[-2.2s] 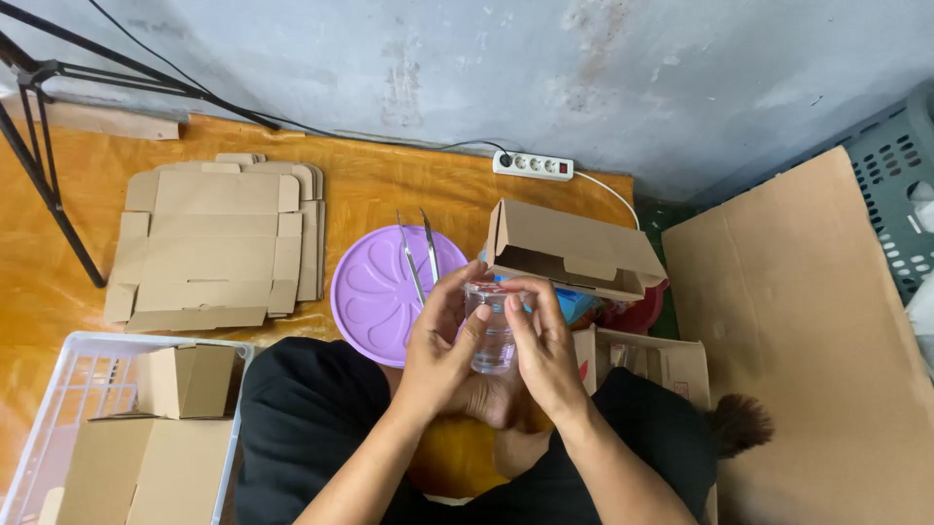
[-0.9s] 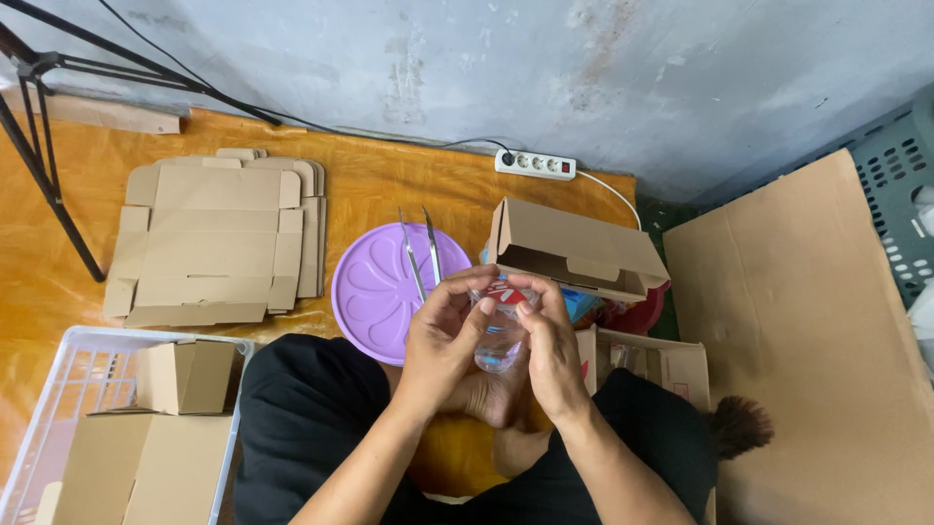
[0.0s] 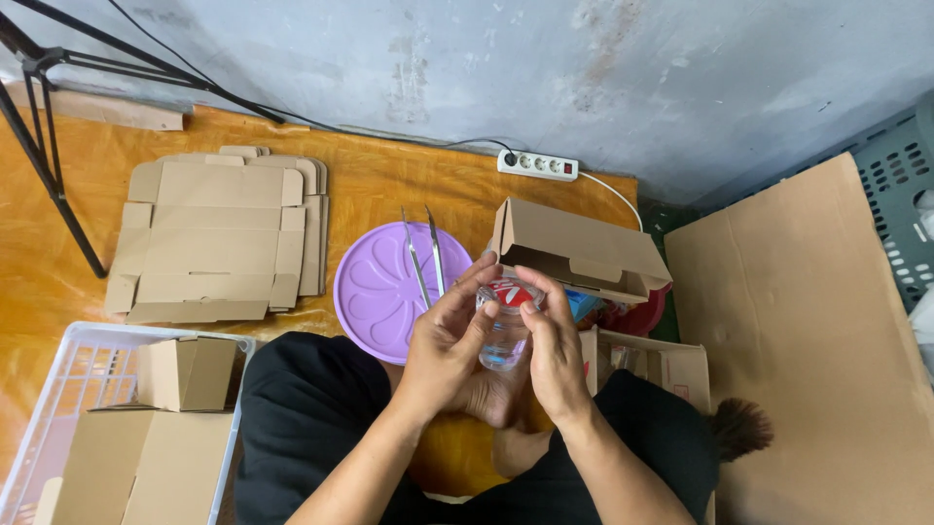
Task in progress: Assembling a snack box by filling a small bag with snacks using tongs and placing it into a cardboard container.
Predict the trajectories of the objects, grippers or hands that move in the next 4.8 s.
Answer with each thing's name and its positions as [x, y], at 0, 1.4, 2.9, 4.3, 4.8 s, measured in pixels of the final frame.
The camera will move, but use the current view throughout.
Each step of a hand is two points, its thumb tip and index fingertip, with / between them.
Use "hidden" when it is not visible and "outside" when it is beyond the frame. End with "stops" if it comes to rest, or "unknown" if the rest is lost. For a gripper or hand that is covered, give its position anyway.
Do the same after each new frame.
left hand: [495, 307]/[495, 268] [477, 299]/[486, 268] [485, 306]/[481, 284] [490, 307]/[489, 296] [486, 304]/[488, 302]

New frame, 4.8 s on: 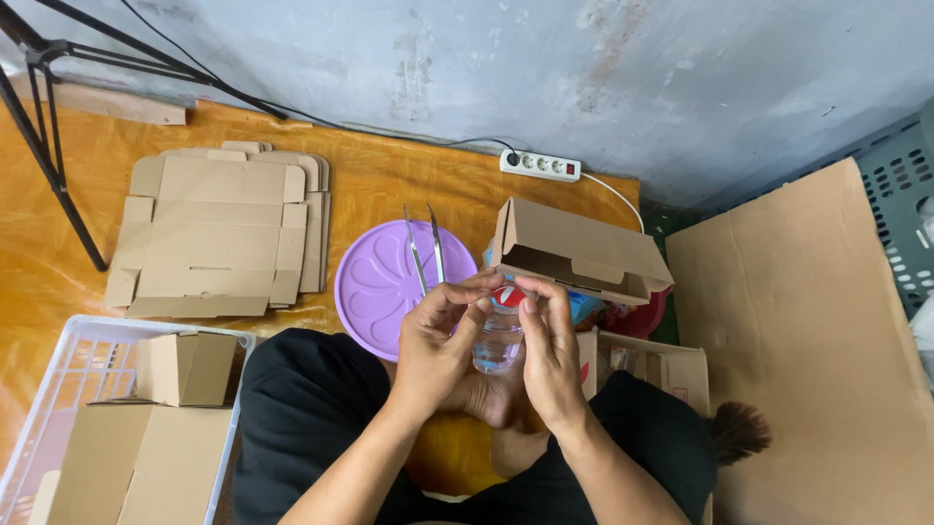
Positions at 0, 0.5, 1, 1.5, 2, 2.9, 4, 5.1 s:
sealed clear water cup with red label: [498, 328] [497, 328] [496, 329] [496, 329] [497, 323] [496, 324] [494, 321] [707, 311]
left hand: [488, 303]/[490, 301] [485, 302]/[488, 302] [484, 302]/[487, 303] [483, 302]/[484, 303] [501, 310]/[486, 285] [496, 306]/[494, 284] [493, 301]/[492, 278] [525, 256]/[517, 210]
right hand: [527, 297]/[516, 276] [526, 299]/[515, 278] [526, 299]/[513, 277] [524, 299]/[512, 277] [522, 302]/[514, 274] [516, 305]/[511, 282] [532, 298]/[528, 260] [751, 295]/[721, 284]

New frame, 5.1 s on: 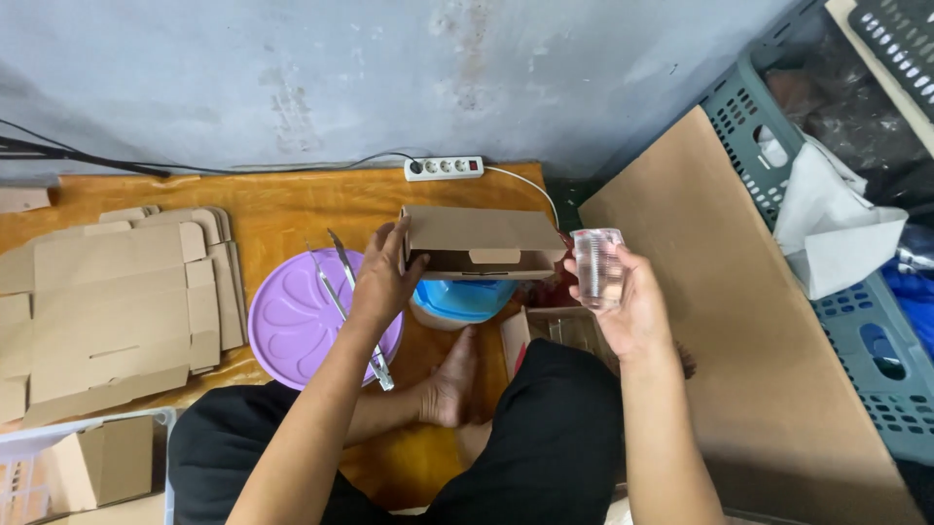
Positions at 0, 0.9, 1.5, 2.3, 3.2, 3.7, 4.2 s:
sealed clear water cup with red label: [598, 268] [495, 248] [496, 257] [516, 259] stops
left hand: [425, 258]/[406, 218] [398, 211]/[392, 197] [406, 208]/[398, 194] [431, 290]/[437, 300] [494, 378]/[572, 412] unknown
right hand: [617, 245]/[595, 241] [494, 262]/[500, 227] [494, 270]/[489, 236] [551, 340]/[543, 346] [568, 358]/[557, 364] [567, 349]/[559, 367] [575, 327]/[573, 322]

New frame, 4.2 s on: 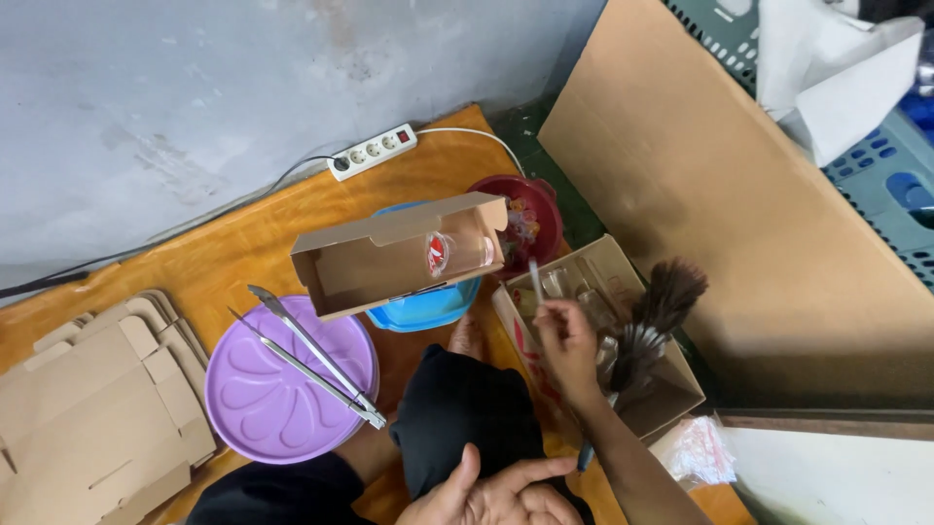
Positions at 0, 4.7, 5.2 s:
orange and purple mini jelly cups: hidden [546, 261] [460, 239]
right hand: [545, 312]/[542, 305] [546, 249]/[544, 232] [474, 221]/[474, 233]

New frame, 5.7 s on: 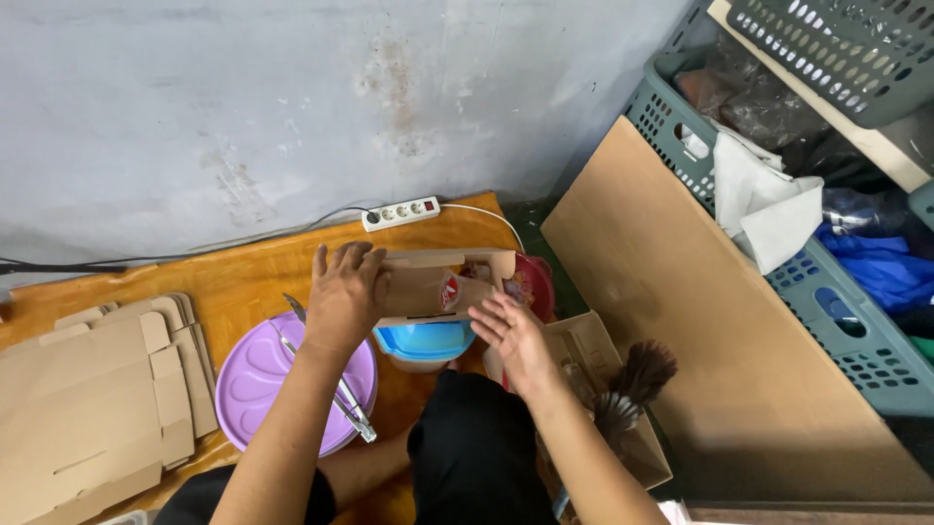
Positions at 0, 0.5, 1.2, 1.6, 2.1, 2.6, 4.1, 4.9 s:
left hand: [388, 274]/[382, 253] [522, 429]/[524, 396] [484, 416]/[487, 418] [461, 418]/[468, 420] [459, 414]/[465, 420] [464, 414]/[470, 418] [475, 416]/[477, 420] [477, 417]/[477, 423]
right hand: [504, 299]/[493, 296] [515, 417]/[497, 407] [607, 521]/outside [664, 508]/outside [662, 523]/[654, 524] outside outside/[556, 515] outside

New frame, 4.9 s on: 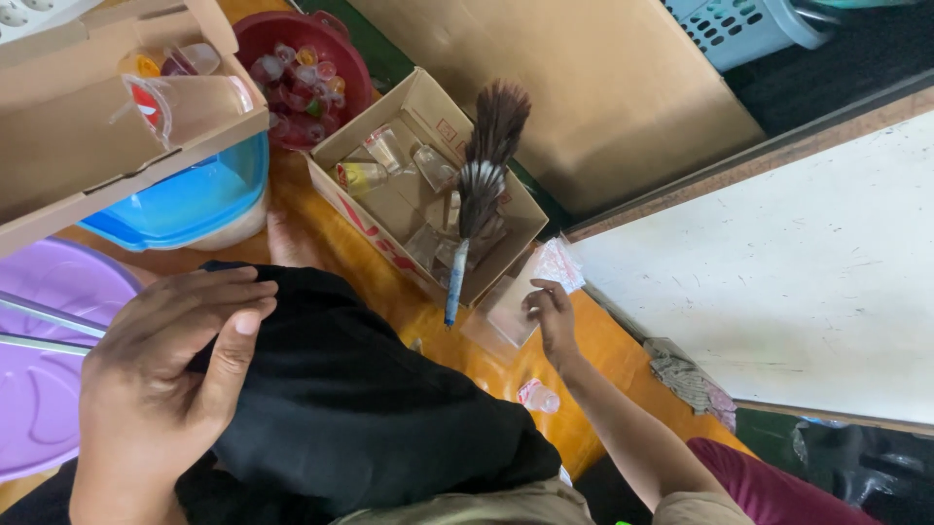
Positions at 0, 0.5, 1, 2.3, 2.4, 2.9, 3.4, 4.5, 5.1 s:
small clear plastic bag: hidden hidden hidden hidden hidden [537, 294] [530, 302] [199, 353] outside
left hand: [253, 310]/[269, 311] [255, 319]/[274, 320] [276, 312]/[289, 311] [293, 301]/[304, 300] [294, 302]/[306, 302] [289, 308]/[301, 306] [277, 316]/[291, 314] [148, 307]/[154, 292] outside
right hand: [540, 297]/[530, 285] [572, 274]/[567, 263] [588, 282]/[594, 281] [517, 306]/[514, 310] [507, 319]/[506, 310] [512, 309]/[502, 307] [540, 292]/[530, 297] [215, 239]/[177, 215] outside

